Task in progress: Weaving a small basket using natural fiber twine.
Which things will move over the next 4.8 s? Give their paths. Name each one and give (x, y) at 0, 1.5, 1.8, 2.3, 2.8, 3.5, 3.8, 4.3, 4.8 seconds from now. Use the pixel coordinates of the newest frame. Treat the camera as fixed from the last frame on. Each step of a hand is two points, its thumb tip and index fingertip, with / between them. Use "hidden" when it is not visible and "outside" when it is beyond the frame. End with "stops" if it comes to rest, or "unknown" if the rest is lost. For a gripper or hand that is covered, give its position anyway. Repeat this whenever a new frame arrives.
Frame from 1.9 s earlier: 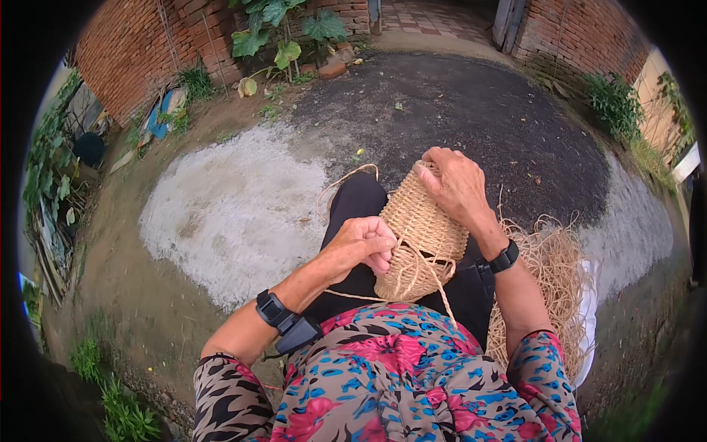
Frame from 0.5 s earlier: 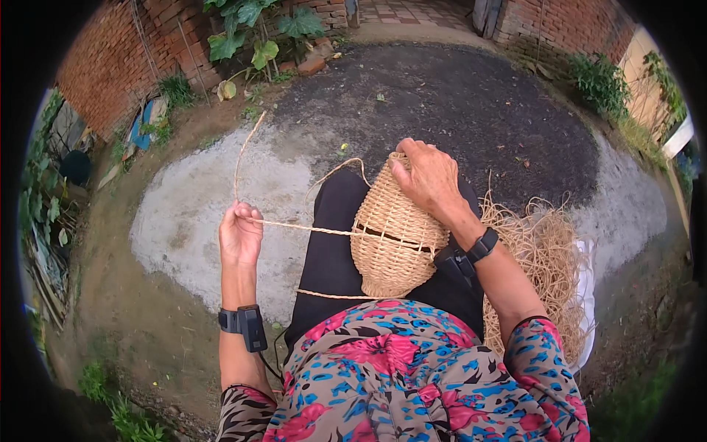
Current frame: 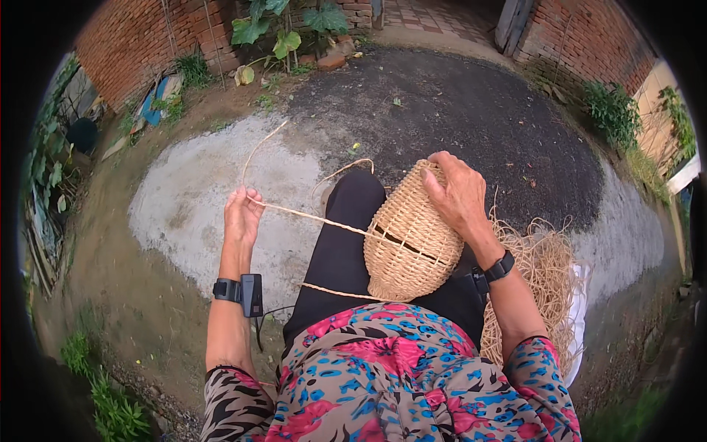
twisted twine strand: (282, 209) (360, 281) (372, 282) (311, 233) (344, 269) (394, 267) (320, 211) (310, 220) (366, 249)
left hand: (243, 183)/(243, 188) (387, 244)/(376, 249) (375, 234)/(374, 237) (315, 206)/(322, 205) (381, 234)/(375, 229) (396, 237)/(390, 239) (311, 212)/(310, 220) (272, 192)/(275, 196) (371, 226)/(373, 228)
right hand: (427, 175)/(436, 165) (443, 183)/(449, 171) (426, 167)/(430, 162) (440, 171)/(439, 163) (445, 180)/(444, 167) (423, 172)/(430, 162) (426, 169)/(430, 160) (418, 168)/(426, 165) (436, 167)/(441, 150)

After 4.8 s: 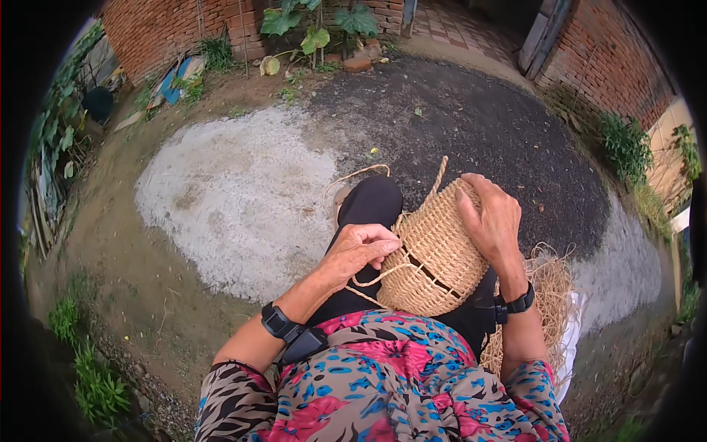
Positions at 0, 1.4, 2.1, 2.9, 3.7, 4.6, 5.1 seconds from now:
small woven straw basket: (435, 252) (434, 254) (436, 257) (458, 274) (455, 267) (437, 250) (438, 251)
twisted twine strand: (387, 265) (382, 224) (345, 240) (431, 238) (370, 219) (451, 273) (503, 250)
left hand: (395, 243)/(395, 245) (368, 216)/(368, 218) (321, 220)/(334, 216) (421, 256)/(422, 249) (369, 171)/(370, 139) (406, 231)/(400, 218) (408, 229)/(403, 217)
right hand: (463, 195)/(469, 178) (458, 191)/(461, 185) (473, 203)/(473, 189) (492, 222)/(495, 216) (486, 211)/(490, 214) (486, 219)/(489, 205) (546, 213)/(543, 227)

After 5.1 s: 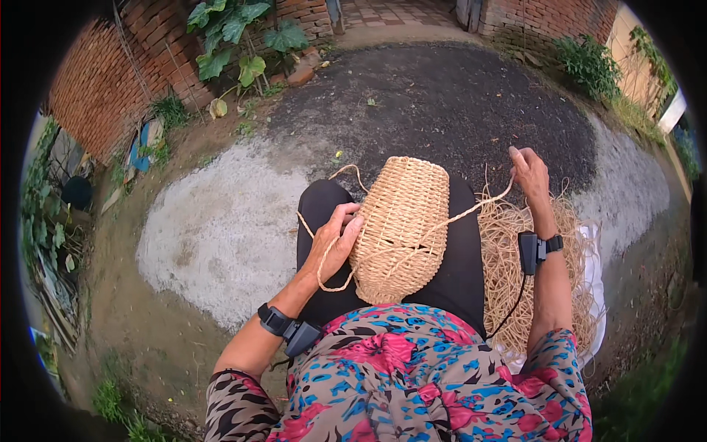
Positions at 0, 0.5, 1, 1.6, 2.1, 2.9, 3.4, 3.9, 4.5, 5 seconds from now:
small woven straw basket: (402, 229) (398, 230) (386, 217) (386, 217) (389, 221) (384, 220) (382, 220) (381, 220) (380, 222) (390, 237)
twisted twine strand: (477, 207) (448, 213) stops
twisted twine strand: (323, 271) (327, 272) (288, 204) (426, 195) (404, 209) (386, 204) (387, 218) (370, 201) (378, 189) (307, 214)
left hand: (360, 217)/(357, 208) (362, 224)/(353, 209) (350, 200)/(354, 158) (415, 220)/(418, 208) (376, 235)/(374, 225) (384, 228)/(382, 223) (372, 232)/(371, 229) (377, 229)/(379, 223) (378, 229)/(378, 225) (267, 216)/(264, 209)
right hand: (508, 154)/(512, 170) (415, 154)/(421, 168) (378, 125)/(344, 117) (439, 231)/(422, 216) (418, 236)/(413, 231) (408, 230)/(410, 225) (406, 224)/(406, 217) (401, 231)/(395, 217) (406, 229)/(394, 205) (375, 164)/(383, 179)

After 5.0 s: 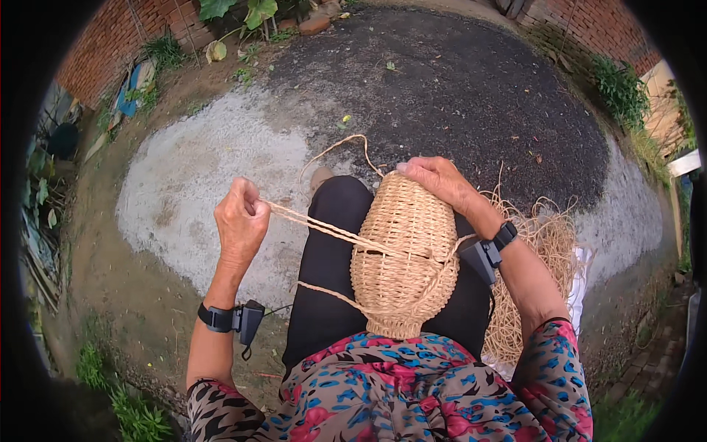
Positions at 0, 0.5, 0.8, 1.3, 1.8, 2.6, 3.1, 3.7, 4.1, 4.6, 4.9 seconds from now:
small woven straw basket: (404, 252) (409, 254) (411, 256) (412, 254) (419, 262) (427, 276) (436, 274) (437, 264) (423, 259) stops
twisted twine strand: (315, 224) (364, 359) (334, 234) (377, 261) (277, 255) (375, 251) (333, 247) (408, 284) (313, 217) (358, 291) (352, 288)
left hand: (260, 206)/(258, 200) (348, 266)/(353, 261) (285, 225)/(282, 226) (350, 261)/(354, 254) (257, 217)/(271, 213) (375, 272)/(371, 259) (376, 254)/(370, 246) (398, 272)/(390, 273) (264, 205)/(270, 200) (361, 249)/(366, 246) (378, 252)/(375, 246)
right hand: (404, 165)/(405, 178) (415, 167)/(419, 177) (430, 170)/(433, 176) (437, 171)/(440, 178) (462, 181)/(462, 181) (485, 209)/(489, 197) (463, 211)/(471, 208) (469, 191)/(479, 181) (465, 192)/(470, 182) (470, 196)/(472, 183) (471, 199)/(474, 184)

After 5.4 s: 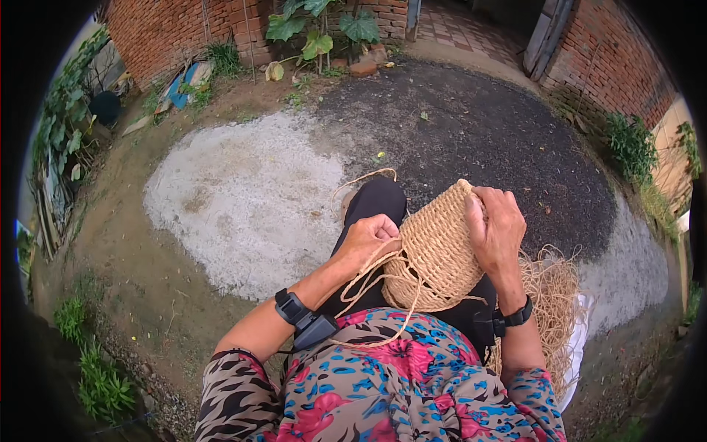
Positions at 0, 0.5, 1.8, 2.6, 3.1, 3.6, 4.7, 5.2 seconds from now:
twisted twine strand: (370, 271) (376, 281) (383, 241) (320, 247) (351, 260) (303, 245) (361, 216) (366, 216)
left hand: (399, 243)/(392, 238) (401, 246)/(394, 247) (402, 259)/(392, 258) (277, 224)/(272, 229) (339, 241)/(343, 258) (289, 196)/(301, 194) (388, 255)/(385, 255) (386, 254)/(380, 249)
right hand: (470, 201)/(476, 195) (467, 195)/(472, 191) (437, 191)/(442, 181) (423, 200)/(427, 187) (435, 201)/(438, 180) (447, 197)/(450, 176) (444, 196)/(447, 176) (438, 192)/(447, 187)

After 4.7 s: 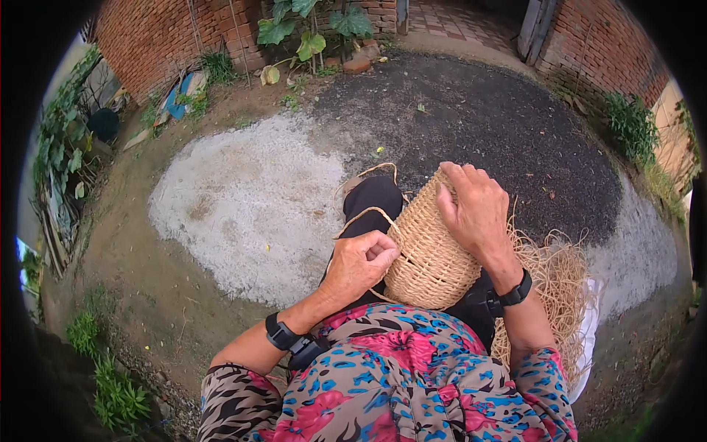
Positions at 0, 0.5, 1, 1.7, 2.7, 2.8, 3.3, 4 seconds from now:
twisted twine strand: (365, 215) (369, 215) (371, 224) (383, 235) (398, 279) (398, 279) (398, 280) (392, 265)
left hand: (394, 253)/(391, 252) (391, 251)/(385, 247) (385, 240)/(386, 247) (390, 239)/(388, 240) (408, 245)/(404, 239) (409, 251)/(400, 242) (407, 255)/(398, 244) (398, 253)/(394, 246)
right hand: (446, 190)/(448, 169) (440, 186)/(449, 181) (427, 186)/(435, 183) (441, 183)/(451, 180) (469, 194)/(472, 189) (470, 195)/(472, 191) (471, 197)/(472, 192) (460, 199)/(462, 191)

